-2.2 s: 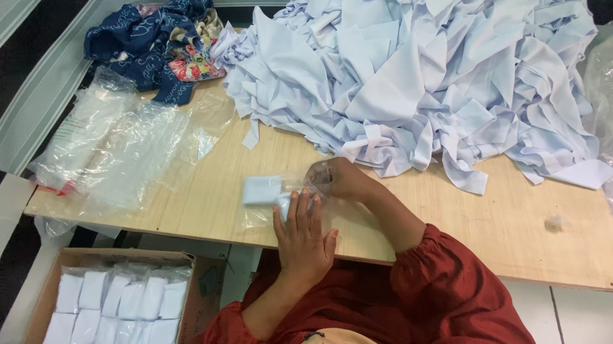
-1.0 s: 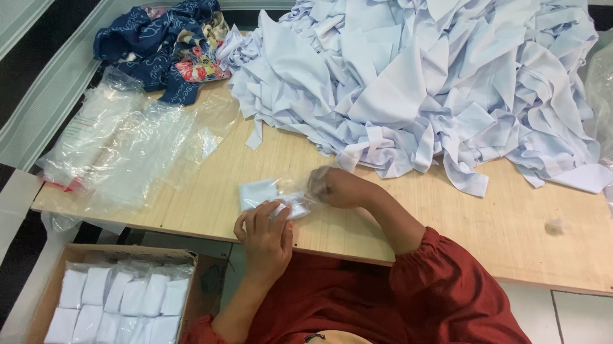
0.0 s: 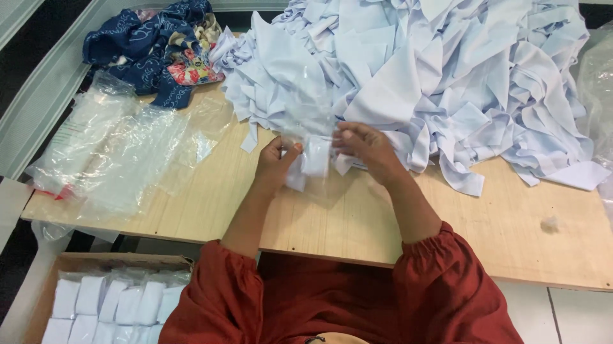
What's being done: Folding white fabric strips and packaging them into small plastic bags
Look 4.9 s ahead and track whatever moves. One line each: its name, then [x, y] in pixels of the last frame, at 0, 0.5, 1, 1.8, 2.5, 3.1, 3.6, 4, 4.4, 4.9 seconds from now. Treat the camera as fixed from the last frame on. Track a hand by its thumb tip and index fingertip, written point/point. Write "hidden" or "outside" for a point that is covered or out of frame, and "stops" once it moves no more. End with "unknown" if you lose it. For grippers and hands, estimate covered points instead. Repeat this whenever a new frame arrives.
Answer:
clear plastic bag with folded white fabric: [309, 153] [323, 146] [320, 149] [315, 139] [318, 151] [319, 156] [326, 159] [281, 179] [286, 169] [256, 164]
left hand: [299, 147]/[295, 149] [331, 177]/[322, 152] [326, 167]/[318, 151] [322, 159]/[318, 147] [313, 147]/[311, 151] [322, 156]/[314, 145] [319, 163]/[316, 159] [265, 185]/[257, 178] [293, 180]/[271, 163] [263, 176]/[255, 156]
right hand: [344, 134]/[339, 124] [332, 153]/[337, 131] [329, 156]/[338, 114] [323, 161]/[339, 110] [328, 151]/[330, 142] [329, 147]/[324, 138] [330, 152]/[333, 147] [341, 148]/[344, 163] [318, 152]/[322, 153] [334, 145]/[337, 141]

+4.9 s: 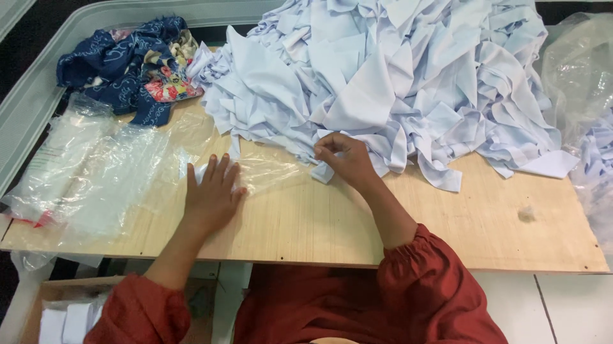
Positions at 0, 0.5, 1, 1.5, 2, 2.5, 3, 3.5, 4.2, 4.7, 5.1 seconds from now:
clear plastic bag with folded white fabric: [235, 176] [213, 178] stops
white fabric strip: [364, 97] [366, 92] [375, 33] [358, 208] [363, 224] [391, 236] [348, 232] [338, 229] [351, 243] [357, 212] [351, 227]
left hand: [245, 186]/[236, 167] [351, 114]/[334, 100] [312, 32]/[302, 33] [259, 223]/[264, 220] [270, 239]/[274, 219] [292, 240]/[297, 222] [297, 226]/[295, 211] [278, 232]/[266, 216] [329, 270]/[325, 263] [292, 215]/[291, 212] [306, 194]/[307, 181]
right hand: [312, 152]/[315, 147] [378, 67]/[376, 29] [430, 3]/[435, 1] [459, 237]/[448, 237] [497, 227]/[483, 218] [510, 234]/[502, 205] [405, 217]/[395, 208] [396, 202]/[401, 196] [403, 260]/[396, 256] [440, 199]/[448, 189] [411, 180]/[419, 162]

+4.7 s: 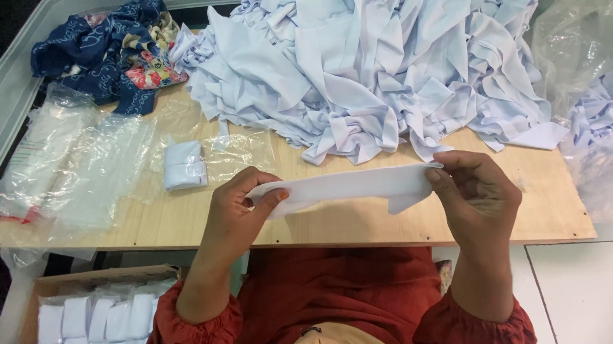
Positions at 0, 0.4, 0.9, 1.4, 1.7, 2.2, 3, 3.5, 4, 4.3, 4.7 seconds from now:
white fabric strip: [350, 186] [345, 204] [348, 201] [341, 200] [336, 202] [305, 201] [311, 207] [310, 208] [322, 194] [322, 194] [329, 182]
left hand: [285, 192]/[283, 189] [298, 173]/[299, 160] [312, 191]/[315, 179] [301, 211]/[303, 198] [286, 199]/[291, 189] [287, 195]/[280, 183] [293, 181]/[274, 168] [297, 195]/[286, 186] [297, 220]/[300, 214] [303, 219]/[300, 216] [296, 176]/[294, 176]
right hand: [432, 170]/[440, 159] [404, 154]/[412, 137] [401, 187]/[405, 181] [393, 201]/[404, 204] [382, 194]/[388, 195] [303, 209]/[307, 202] [314, 164]/[304, 158] [315, 166]/[311, 161] [373, 216]/[368, 206] [369, 223]/[358, 200] [366, 175]/[360, 167]

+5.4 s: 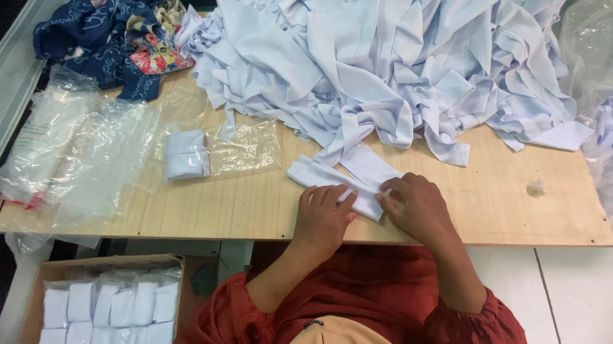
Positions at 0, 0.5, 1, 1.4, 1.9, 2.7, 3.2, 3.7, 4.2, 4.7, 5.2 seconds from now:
white fabric strip: [336, 186] [337, 189] [340, 213] [347, 224] [347, 224] [346, 197] [343, 173] [317, 121] [307, 119] [309, 114] [331, 162]
left hand: [353, 213]/[355, 194] [343, 230]/[353, 201] [343, 247]/[351, 231] [336, 246]/[351, 242] [334, 245]/[349, 244] [335, 186]/[321, 174] [333, 178]/[331, 168] [308, 118]/[298, 102] [294, 113]/[289, 97] [301, 121]/[287, 98] [307, 131]/[305, 125]
right hand: [381, 196]/[383, 192] [369, 228]/[367, 223] [364, 254]/[359, 255] [371, 227]/[352, 221] [342, 189]/[349, 178] [353, 195]/[357, 175] [350, 174]/[361, 153] [320, 106]/[319, 99] [319, 119]/[316, 102] [316, 123]/[317, 97] [348, 176]/[334, 160]

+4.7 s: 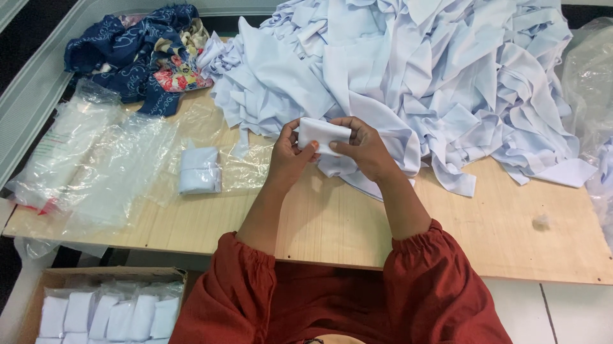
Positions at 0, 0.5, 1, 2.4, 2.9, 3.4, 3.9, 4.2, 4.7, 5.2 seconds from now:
white fabric strip: [324, 137] [342, 184] [363, 216] [352, 223] [350, 226] [347, 228] [348, 225] [372, 211] [370, 216] [358, 230]
left hand: [315, 142]/[303, 120] [321, 153]/[320, 147] [349, 217]/[353, 212] [335, 192]/[329, 189] [329, 204]/[333, 207] [309, 248]/[310, 242] [321, 217]/[316, 210] [352, 265]/[349, 256] [360, 261]/[357, 260] [311, 199]/[314, 190]
right hand: [330, 146]/[332, 121] [358, 199]/[345, 183] [375, 235]/[364, 220] [361, 267]/[359, 255] [374, 242]/[379, 235] [389, 210]/[392, 203] [380, 210]/[383, 205] [437, 175]/[439, 164] [404, 250]/[403, 210] [408, 241]/[410, 242]

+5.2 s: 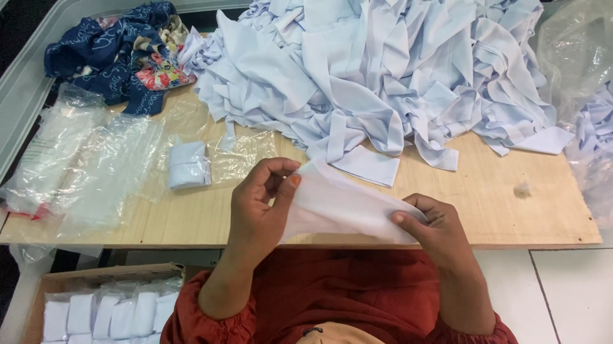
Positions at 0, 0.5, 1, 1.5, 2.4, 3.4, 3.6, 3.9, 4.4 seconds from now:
white fabric strip: [343, 205] [331, 202] [344, 169] [332, 202] [334, 203] [324, 209] [324, 211] stops
left hand: [293, 176]/[296, 168] [288, 162]/[286, 157] [273, 183]/[278, 184] [274, 189]/[273, 184] [285, 202]/[284, 188] [275, 178]/[279, 168] [274, 189]/[278, 172] [265, 192]/[275, 192] [275, 194]/[278, 184]
right hand: [393, 214]/[395, 215] [380, 199]/[385, 172] [402, 194]/[398, 192] [391, 181]/[385, 177] [379, 185]/[373, 181] [376, 192]/[372, 191] [374, 214]/[371, 213] [375, 217]/[375, 218] [374, 201]/[371, 187]

